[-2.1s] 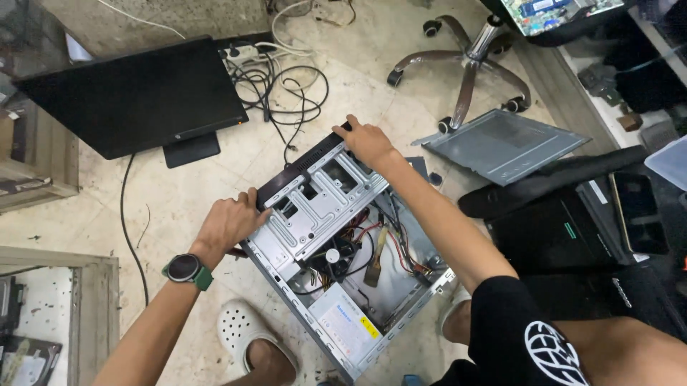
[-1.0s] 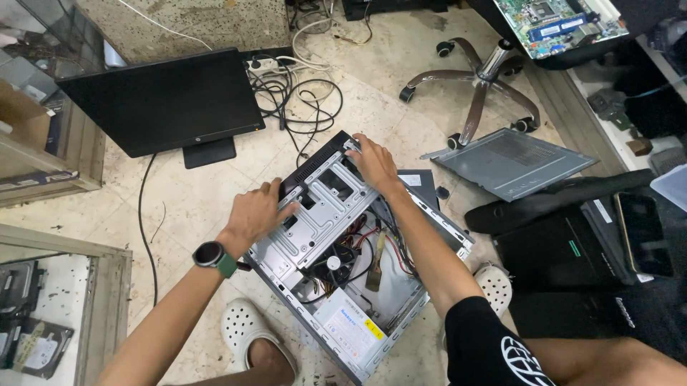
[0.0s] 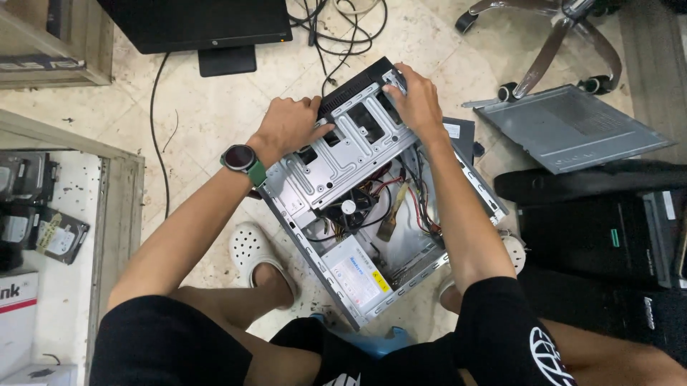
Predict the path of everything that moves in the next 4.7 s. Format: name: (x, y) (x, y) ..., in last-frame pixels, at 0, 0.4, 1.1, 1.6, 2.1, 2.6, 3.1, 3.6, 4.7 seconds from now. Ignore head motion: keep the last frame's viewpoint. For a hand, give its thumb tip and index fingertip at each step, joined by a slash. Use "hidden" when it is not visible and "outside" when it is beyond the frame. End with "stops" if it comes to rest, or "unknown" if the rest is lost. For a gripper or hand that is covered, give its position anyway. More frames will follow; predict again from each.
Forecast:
left hand: (334, 126)/(313, 103) (331, 122)/(315, 104) (278, 160)/(275, 129) (272, 166)/(264, 138) (281, 160)/(265, 136) (283, 156)/(266, 134) (288, 154)/(274, 131) stops

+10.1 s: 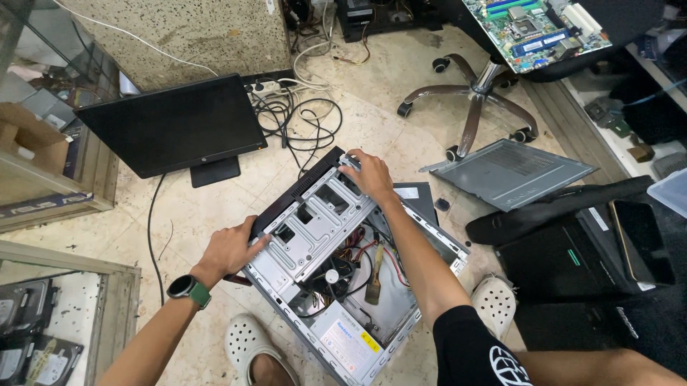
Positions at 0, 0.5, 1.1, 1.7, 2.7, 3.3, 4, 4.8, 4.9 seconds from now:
left hand: (269, 239)/(257, 225) (269, 239)/(256, 225) (270, 239)/(257, 225) (270, 239)/(256, 225) (268, 239)/(255, 227) (267, 241)/(248, 230) (271, 240)/(259, 222) (275, 231)/(267, 211) (280, 224)/(273, 203)
right hand: (341, 169)/(348, 156) (341, 170)/(348, 156) (341, 169)/(347, 157) (341, 170)/(348, 157) (341, 169)/(349, 156) (340, 170)/(348, 157) (341, 169)/(348, 155) (335, 191)/(340, 172) (318, 234)/(320, 216)

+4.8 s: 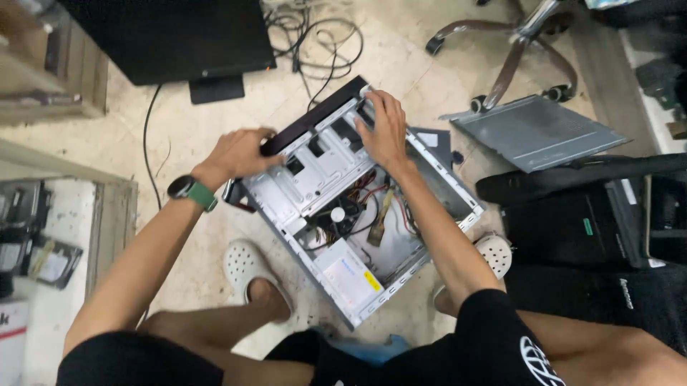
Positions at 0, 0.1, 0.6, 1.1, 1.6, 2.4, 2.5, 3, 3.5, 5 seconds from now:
open desktop computer case: (359, 204) (360, 204) (361, 204) (360, 210) (363, 213) (366, 212) (365, 212) (362, 208) (364, 220) (365, 219)
black plastic front panel: (307, 122) (303, 127) (318, 110) (309, 116) (301, 132) (298, 132) (298, 132) (296, 131) (286, 138) (287, 136)
left hand: (286, 159)/(277, 136) (291, 153)/(284, 129) (321, 134)/(315, 108) (314, 131)/(305, 106) (280, 180)/(272, 145) (260, 185)/(247, 165) (255, 181)/(245, 161) (247, 179)/(245, 164) (238, 185)/(234, 173) (237, 192)/(236, 179)
right hand: (355, 124)/(363, 103) (331, 168)/(336, 149) (293, 262)/(306, 217) (301, 266)/(296, 229) (303, 271)/(297, 234) (304, 269)/(297, 233) (304, 269)/(298, 234) (302, 274)/(295, 236) (307, 283)/(294, 250) (303, 278)/(295, 248)

